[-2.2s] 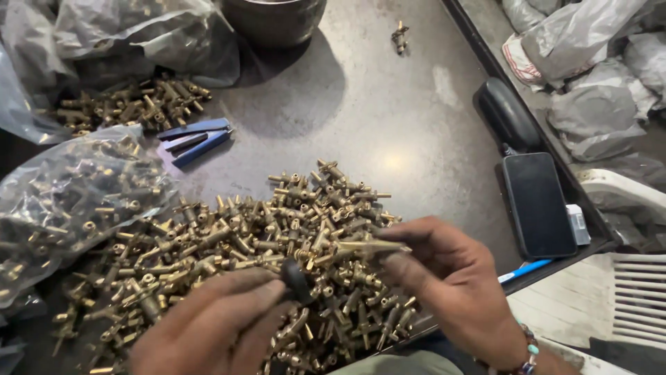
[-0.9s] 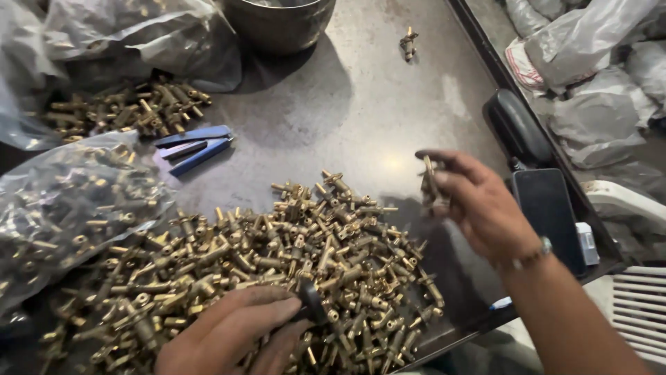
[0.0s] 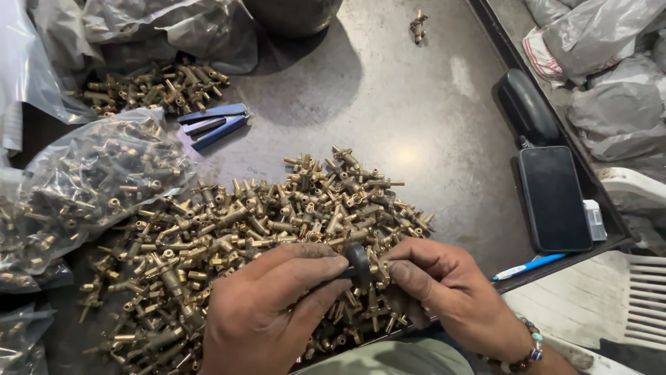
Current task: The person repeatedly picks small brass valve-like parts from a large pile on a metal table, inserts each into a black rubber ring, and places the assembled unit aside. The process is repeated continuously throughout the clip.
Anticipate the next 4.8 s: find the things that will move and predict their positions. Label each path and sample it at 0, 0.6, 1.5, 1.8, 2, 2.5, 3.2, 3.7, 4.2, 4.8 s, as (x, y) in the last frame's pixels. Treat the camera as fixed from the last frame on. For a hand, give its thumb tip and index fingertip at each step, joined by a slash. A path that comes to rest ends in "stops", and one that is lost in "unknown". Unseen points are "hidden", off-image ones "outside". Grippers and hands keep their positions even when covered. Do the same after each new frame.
black round knob: (356, 265) (362, 269) (367, 291) (372, 291) (361, 295) (364, 302) (350, 302) (363, 288) (361, 295) (356, 281)
brass valve: (381, 270) (385, 270) (392, 286) (397, 284) (383, 288) (387, 301) (370, 298) (393, 275) (380, 278) (380, 262)
left hand: (342, 284)/(336, 260) (347, 286)/(347, 263) (341, 299)/(340, 279) (338, 303)/(341, 283) (344, 307)/(345, 287) (346, 312)/(345, 298) (339, 309)/(340, 290) (350, 307)/(342, 291) (349, 317)/(348, 301) (346, 305)/(335, 288)
right hand: (397, 268)/(384, 280) (398, 265)/(384, 276) (397, 288)/(390, 283) (400, 294)/(391, 283) (394, 301)/(389, 285) (395, 308)/(388, 290) (385, 310)/(378, 282) (397, 298)/(390, 265) (388, 305)/(384, 262) (391, 275)/(382, 248)

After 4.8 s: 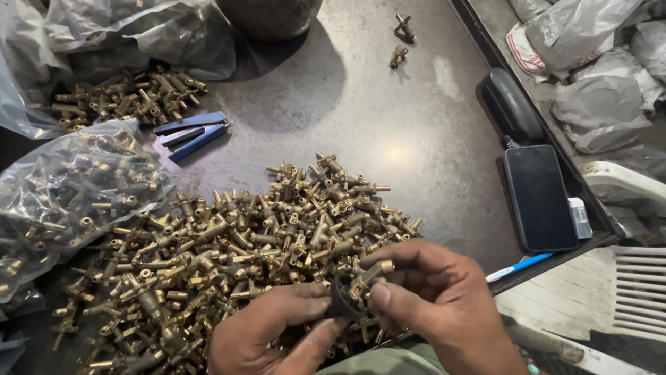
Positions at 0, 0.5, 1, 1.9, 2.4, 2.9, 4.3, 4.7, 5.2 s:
black round knob: (343, 299) (284, 261) (302, 269) (329, 283) (340, 299) (335, 314) (293, 241) (330, 267) (356, 341)
brass valve: (399, 57) (399, 57) (396, 54) (359, 258) (363, 296) (349, 324) hidden hidden hidden
brass valve: (404, 28) (404, 28) (404, 28) (404, 28) (404, 28) (404, 28) (411, 23) (398, 194) (383, 339)
left hand: (333, 324)/(322, 307) (276, 281)/(258, 265) (293, 290)/(281, 274) (314, 304)/(306, 282) (326, 317)/(321, 291) (315, 316)/(322, 298) (284, 260)/(275, 242) (319, 293)/(307, 264) (340, 363)/(337, 338)
right hand: (379, 292)/(370, 263) (383, 200)/(389, 154) (412, 63)/(393, 46) (383, 268)/(379, 242) (374, 306)/(366, 286) (365, 333)/(366, 311) (409, 34)/(419, 22) (413, 200)/(409, 191) (391, 347)/(382, 329)

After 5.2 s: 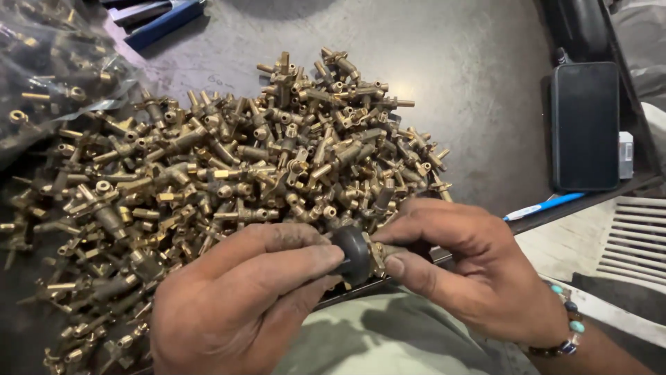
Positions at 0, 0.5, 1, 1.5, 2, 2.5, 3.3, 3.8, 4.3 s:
black round knob: (352, 255) (343, 261) (329, 289) (334, 317) (324, 336) (213, 325) (215, 286) (236, 269) (239, 275)
brass valve: (381, 257) (364, 263) (349, 312) (367, 322) (359, 351) (305, 287) hidden hidden hidden
large pile of brass valves: (239, 182) (239, 182) (239, 182) (239, 182) (239, 182) (239, 182) (231, 193) (217, 179) (210, 193)
left hand: (330, 279)/(329, 249) (322, 282)/(320, 253) (305, 297)/(310, 279) (306, 333)/(304, 313) (311, 360)/(301, 338) (206, 348)/(178, 335) (209, 304)/(184, 299) (233, 279)/(208, 272) (235, 293)/(215, 281)
right hand: (389, 267)/(379, 248) (373, 272)/(368, 246) (367, 304)/(358, 279) (371, 307)/(362, 287) (368, 335)/(355, 308) (320, 278)/(310, 267) (345, 278)/(389, 130) (296, 261)/(359, 114) (297, 258)/(354, 104)

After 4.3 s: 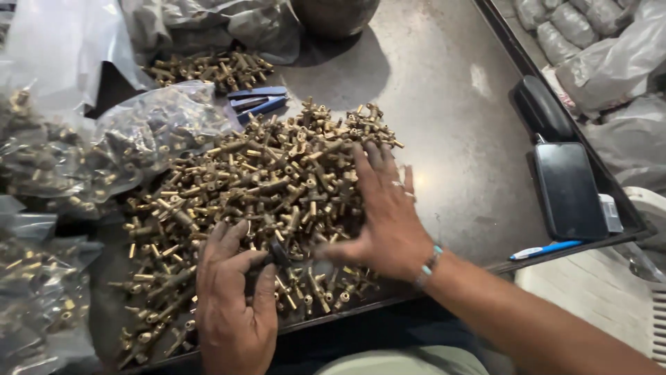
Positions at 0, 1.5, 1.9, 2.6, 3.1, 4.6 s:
black round knob: (277, 253) (385, 224) (381, 227) (377, 228) (381, 232) (383, 231)
large pile of brass valves: (260, 214) (277, 203) stops
clear plastic bag of brass valves: (161, 133) (169, 128) (158, 128) (199, 72) (223, 54) (217, 65)
blue stapler: (258, 102) (258, 102) (258, 102) (258, 102) (258, 102) (273, 98)
left hand: (273, 267)/(260, 254) (170, 160)/(148, 83) (171, 153)/(140, 85) (194, 96)/(179, 42) (233, 92)/(215, 46) (246, 117)/(239, 104)
right hand: (319, 260)/(364, 147) (386, 238)/(395, 215) (379, 243)/(391, 221) (379, 242)/(389, 224) (381, 244)/(393, 225) (389, 231)/(396, 222)

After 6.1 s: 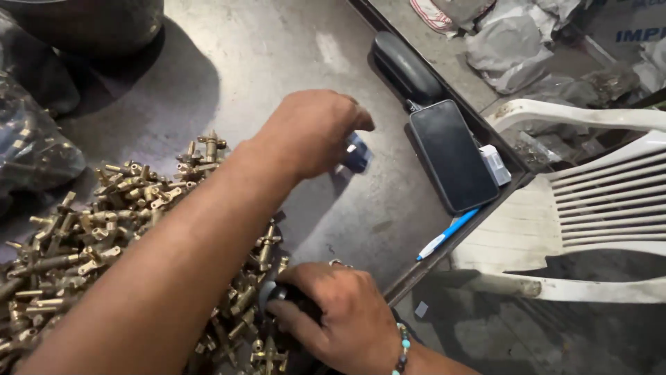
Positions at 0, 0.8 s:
black round knob: (274, 298) (333, 275)
large pile of brass valves: (130, 234) (88, 347)
blue stapler: (354, 154) (361, 201)
left hand: (332, 142)/(354, 125) outside
right hand: (276, 311)/(285, 285) (333, 286)/(334, 259)

